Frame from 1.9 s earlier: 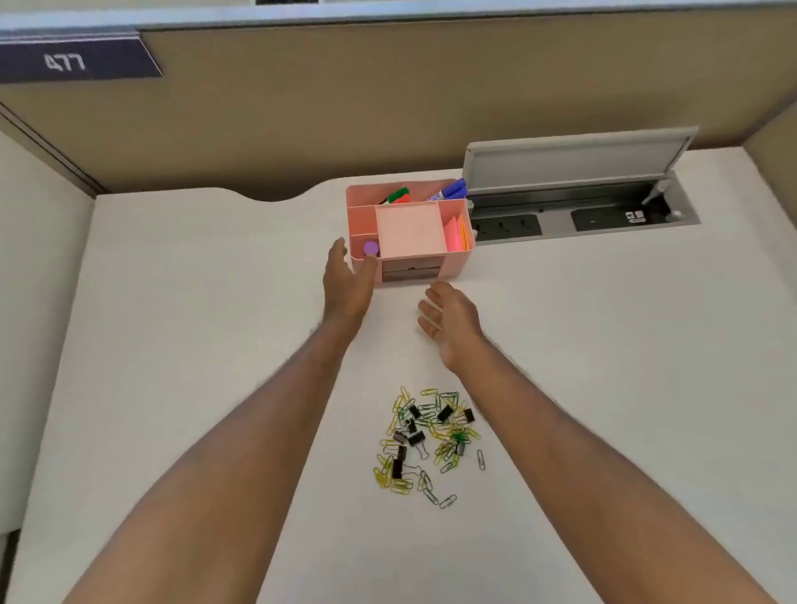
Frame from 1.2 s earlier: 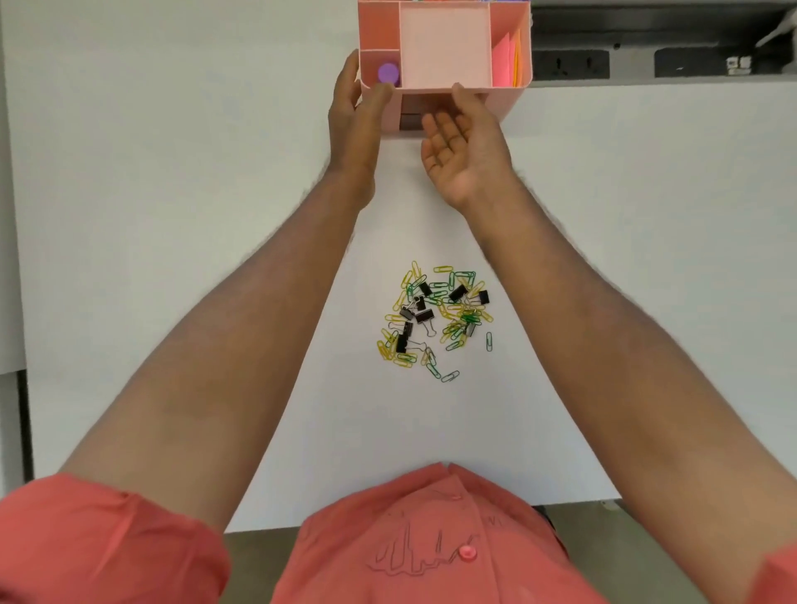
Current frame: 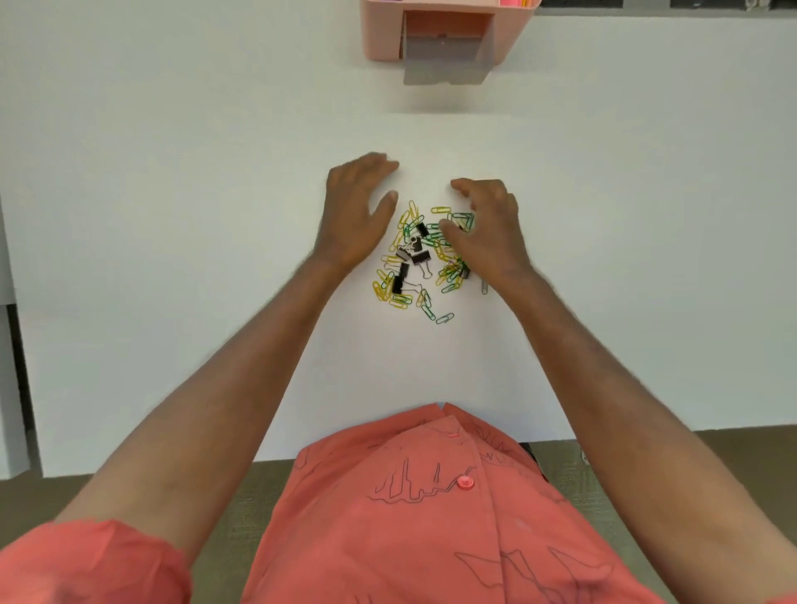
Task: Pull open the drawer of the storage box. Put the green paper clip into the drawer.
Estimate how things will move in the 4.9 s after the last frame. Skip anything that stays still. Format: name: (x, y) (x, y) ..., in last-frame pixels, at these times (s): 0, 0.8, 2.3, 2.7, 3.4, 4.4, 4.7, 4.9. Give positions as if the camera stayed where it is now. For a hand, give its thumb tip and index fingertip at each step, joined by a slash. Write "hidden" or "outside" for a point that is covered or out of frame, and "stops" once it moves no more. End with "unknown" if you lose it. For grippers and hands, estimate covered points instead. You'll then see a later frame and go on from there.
bunch of green and yellow paper clips: hidden (437, 237) (454, 60) (454, 60) hidden hidden hidden hidden
bunch of green and yellow paper clips: hidden (406, 237) (440, 34) (443, 47) hidden hidden hidden hidden
left hand: (390, 199)/(388, 167) (395, 241)/(398, 236) (420, 25)/(436, 19) (418, 73)/(433, 59) outside (374, 49)/(349, 24) (384, 219)/(380, 200) (394, 252)/(383, 228)
right hand: (441, 228)/(453, 190) (453, 240)/(445, 236) (503, 86)/(489, 80) (485, 207)/(475, 196) (510, 69)/(525, 49) (510, 72)/(541, 30) (473, 211)/(472, 194) (460, 236)/(470, 217)

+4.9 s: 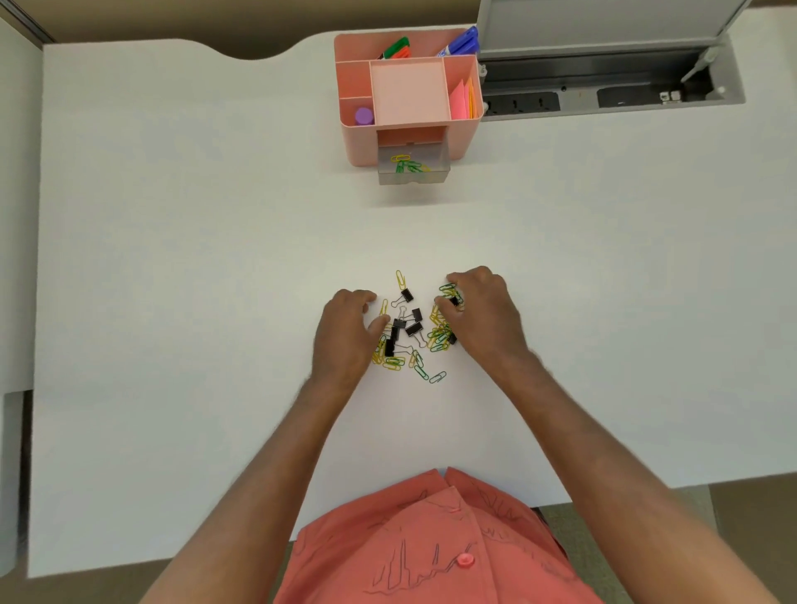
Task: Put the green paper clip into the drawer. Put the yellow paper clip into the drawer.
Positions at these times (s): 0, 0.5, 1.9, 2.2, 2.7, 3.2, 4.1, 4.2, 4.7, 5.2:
bunch of green paper clips: (450, 290) (442, 299) (413, 150) (422, 159) hidden hidden hidden hidden hidden hidden
bunch of yellow paper clips: (384, 309) (383, 312) (371, 235) (407, 137) (417, 163) hidden hidden hidden hidden hidden
bunch of green and yellow paper clips: hidden hidden hidden hidden hidden (441, 338) (441, 308) (443, 297) (422, 144) hidden
bunch of yellow paper clips: hidden hidden hidden hidden (373, 357) (373, 357) (377, 340) (377, 330) (382, 232) (409, 141)
left hand: (384, 318)/(373, 298) (378, 325)/(378, 307) (364, 239)/(365, 238) (388, 144)/(395, 141) (395, 190)/(405, 179) (368, 370)/(375, 335) (374, 341)/(377, 342) (377, 334)/(379, 334) (377, 235)/(379, 230) (398, 143)/(406, 136)
right hand: (443, 300)/(451, 283) (460, 300)/(454, 299) (429, 141)/(412, 139) (468, 206)/(453, 197) (469, 282)/(458, 274) (433, 354)/(441, 293) (446, 310)/(438, 305) (449, 303)/(440, 295) (433, 150)/(425, 143) (454, 190)/(446, 186)

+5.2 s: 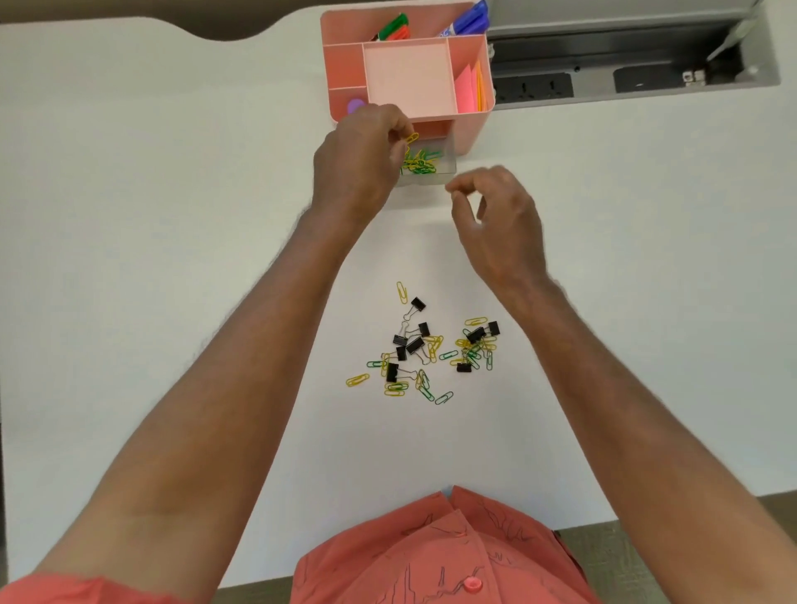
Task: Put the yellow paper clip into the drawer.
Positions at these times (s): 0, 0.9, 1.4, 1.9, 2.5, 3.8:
bunch of yellow paper clips: (411, 138) (403, 154) hidden hidden hidden hidden
bunch of yellow paper clips: (433, 347) (433, 347) (431, 360) (437, 363) (448, 270) hidden
bunch of yellow paper clips: hidden hidden (386, 367) (391, 370) (375, 355) (407, 153)
left hand: (398, 141)/(407, 132) (368, 392)/(360, 353) (388, 377)/(383, 360) (378, 376)/(382, 368) (369, 352)/(372, 355) (397, 185)/(405, 177)
right hand: (463, 195)/(453, 190) (429, 366)/(436, 327) (432, 359)/(440, 355) (449, 353)/(452, 360) (452, 253)/(448, 255) (459, 250)/(451, 244)

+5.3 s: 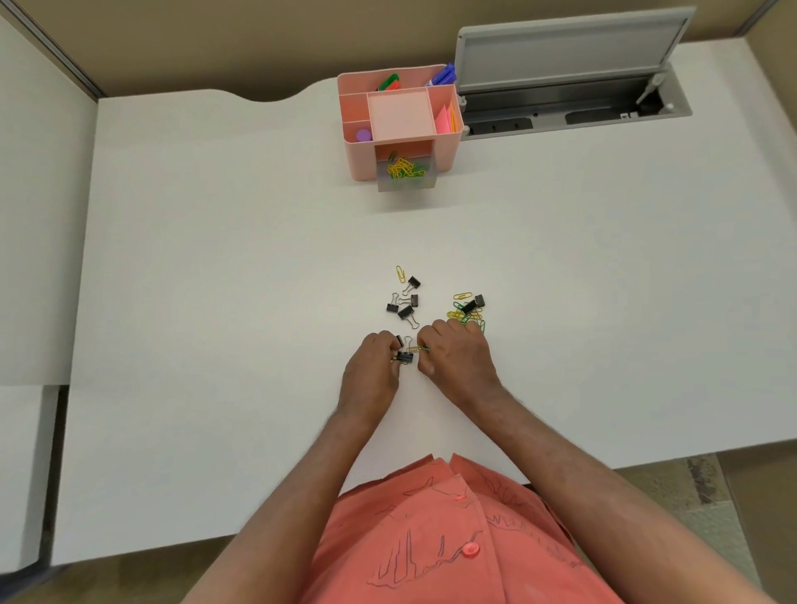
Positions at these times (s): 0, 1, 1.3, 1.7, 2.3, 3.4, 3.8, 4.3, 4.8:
bunch of green and yellow paper clips: (395, 356) (396, 356) (398, 355) (401, 355) (388, 295) hidden hidden hidden hidden
bunch of green paper clips: (420, 350) (428, 354) (426, 353) (424, 348) (423, 309) (405, 156) hidden hidden hidden
bunch of yellow paper clips: hidden hidden hidden hidden hidden (399, 264) (403, 273) (406, 273) (431, 290)
left hand: (393, 362)/(395, 351) (395, 362)/(393, 348) (399, 358)/(396, 348) (394, 359)/(395, 358) (388, 300)/(387, 298) (392, 226)/(398, 216) (393, 274)/(399, 269) (398, 277)/(401, 272) (385, 278)/(390, 278)
right hand: (431, 352)/(432, 349) (433, 371)/(427, 342) (428, 356)/(428, 350) (434, 353)/(436, 349) (431, 319)/(428, 315) (412, 150)/(410, 149) (426, 203)/(424, 202) (434, 365)/(433, 329) (440, 349)/(439, 350)

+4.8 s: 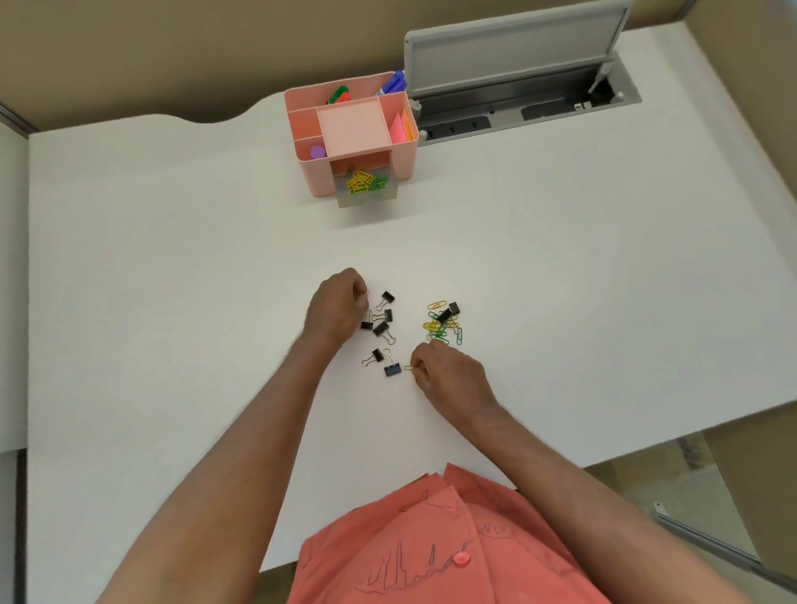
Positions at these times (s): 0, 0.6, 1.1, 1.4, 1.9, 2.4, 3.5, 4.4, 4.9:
bunch of yellow paper clips: (403, 305) (438, 325) (434, 325) (429, 323) (405, 299) (369, 164) hidden hidden hidden
bunch of green and yellow paper clips: hidden hidden (450, 332) (444, 331) (449, 328) (431, 325) (361, 166) hidden hidden
left hand: (355, 296)/(361, 296) (434, 326)/(434, 320) (426, 329)/(427, 328) (416, 329)/(423, 327) (404, 306)/(405, 305) (365, 171)/(364, 163) (397, 286)/(390, 257) (398, 275)/(395, 272) (395, 275)/(400, 271)
right hand: (419, 363)/(418, 365) (468, 348)/(468, 345) (438, 339)/(455, 324) (450, 336)/(446, 327) (448, 336)/(452, 321) (438, 327)/(436, 320) (373, 157)/(361, 157) (454, 304)/(438, 298) (441, 308)/(441, 298)

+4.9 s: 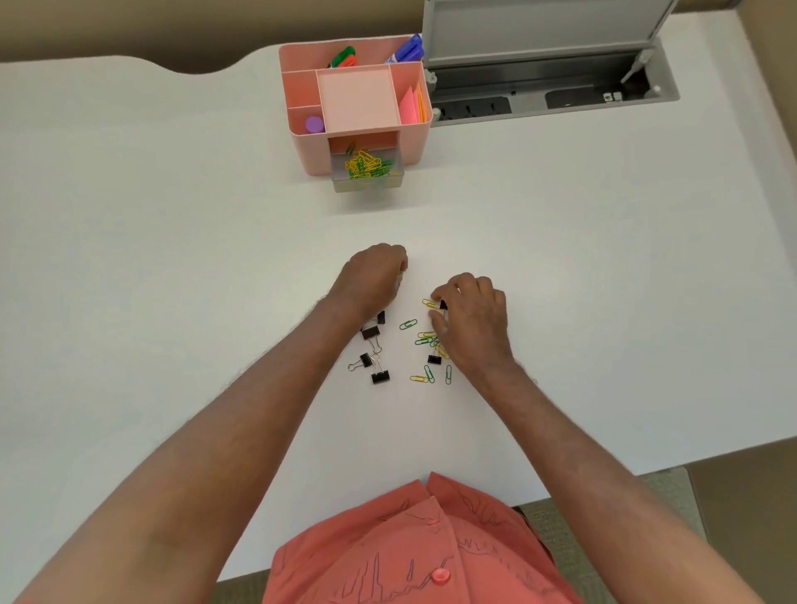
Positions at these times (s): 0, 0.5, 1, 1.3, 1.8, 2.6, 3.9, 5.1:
bunch of green and yellow paper clips: (428, 339) (428, 339) (424, 339) (423, 340) (416, 284) hidden hidden hidden
bunch of green and yellow paper clips: hidden hidden (413, 337) (413, 338) (383, 333) (353, 156) hidden hidden
bunch of green and yellow paper clips: hidden hidden hidden hidden (422, 377) (422, 377) (430, 373) (441, 373)
left hand: (392, 273)/(397, 269) (404, 327)/(411, 319) (393, 332)/(403, 331) (393, 334)/(402, 341) (382, 337)/(389, 337) (343, 165)/(357, 152) (416, 370)/(419, 363) (425, 362)/(426, 364)
right hand: (438, 315)/(439, 303) (439, 319)/(432, 317) (441, 341)/(431, 341) (437, 340)/(432, 339) (420, 290)/(412, 286) (420, 244)/(408, 239) (446, 380)/(449, 347) (449, 373)/(454, 366)

